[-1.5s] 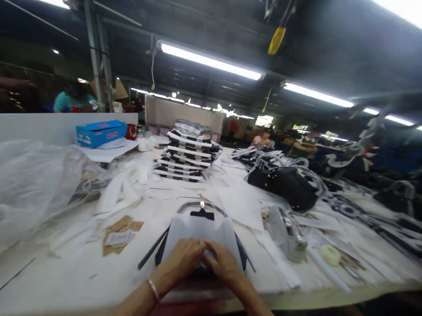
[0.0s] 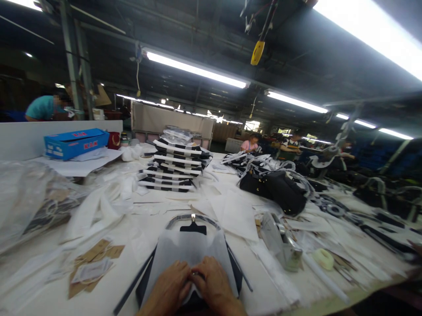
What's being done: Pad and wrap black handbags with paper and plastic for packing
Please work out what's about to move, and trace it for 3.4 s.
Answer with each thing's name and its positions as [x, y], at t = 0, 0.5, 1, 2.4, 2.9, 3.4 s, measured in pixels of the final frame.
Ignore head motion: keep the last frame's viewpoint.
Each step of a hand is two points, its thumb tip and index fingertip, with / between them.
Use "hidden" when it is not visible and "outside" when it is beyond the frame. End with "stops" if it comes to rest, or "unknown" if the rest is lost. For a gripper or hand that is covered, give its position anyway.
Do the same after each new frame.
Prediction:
white tissue paper sheet: [191, 256] [191, 256] [191, 257] [192, 263] [190, 266] [195, 269]
left hand: [186, 284]/[192, 279] [186, 284]/[195, 280] [190, 283]/[194, 279] [190, 254]/[190, 252] [196, 259]/[194, 252] [195, 256]/[191, 254]
right hand: [194, 276]/[189, 276] [197, 277]/[195, 275] [198, 277]/[195, 276] [191, 266]/[192, 247] [194, 259]/[194, 251] [195, 263]/[197, 247]

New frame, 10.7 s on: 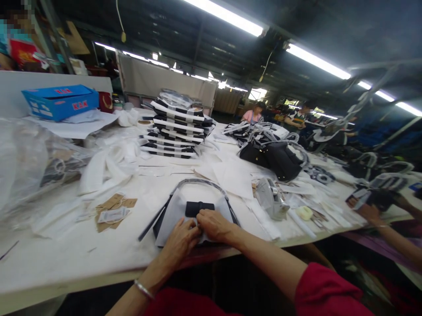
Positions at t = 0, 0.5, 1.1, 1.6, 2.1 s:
black handbag: [197, 219] [199, 216] [198, 215] [195, 210] [195, 210]
white tissue paper sheet: [195, 223] [197, 220] [197, 219] [193, 213] [194, 213]
left hand: [196, 236]/[203, 235] [199, 235]/[205, 226] [189, 233]/[208, 222] [188, 226]/[204, 215] [185, 230]/[204, 219]
right hand: [201, 225]/[199, 225] [207, 244]/[204, 221] [216, 232]/[205, 220] [207, 231]/[204, 215] [210, 234]/[205, 219]

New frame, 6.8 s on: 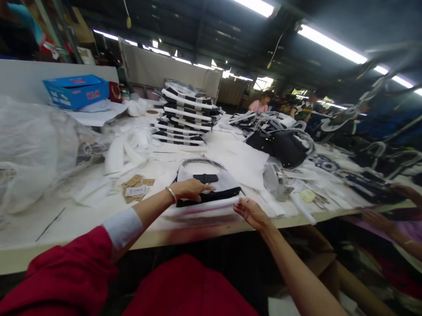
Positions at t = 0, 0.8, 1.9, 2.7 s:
right hand: [239, 198]/[241, 198] [247, 195]/[254, 193] [221, 198]/[214, 191] [268, 203]/[267, 198]

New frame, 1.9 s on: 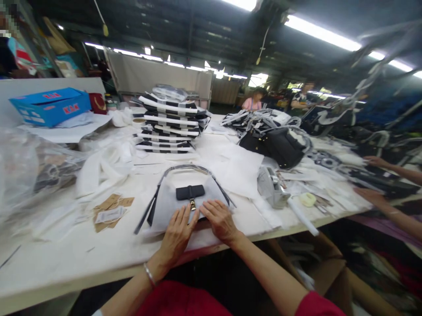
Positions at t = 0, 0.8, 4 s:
right hand: [208, 215]/[199, 208] [264, 214]/[264, 207] [296, 154]/[297, 152]

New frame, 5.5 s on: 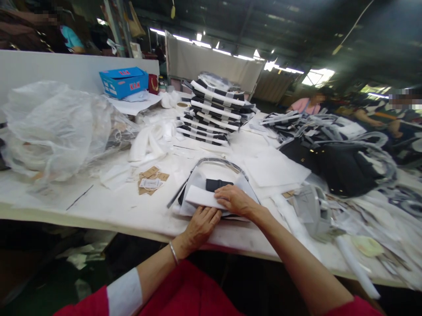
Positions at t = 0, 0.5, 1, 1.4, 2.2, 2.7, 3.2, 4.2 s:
white rectangular foam pad: [208, 198] [212, 200] [215, 202] [216, 203] [216, 203] [212, 192] [219, 193] [213, 192]
left hand: [217, 220]/[222, 212] [216, 217]/[220, 214] [214, 212]/[218, 206] [215, 215]/[223, 207] [216, 217]/[222, 207] [216, 202]/[222, 193] [213, 197]/[219, 193] [212, 203]/[222, 197]
right hand: [218, 200]/[213, 198] [219, 204]/[216, 206] [231, 209]/[222, 206] [228, 230]/[220, 204] [228, 215]/[220, 203] [231, 206]/[218, 188] [228, 202]/[221, 190] [285, 220]/[276, 214]

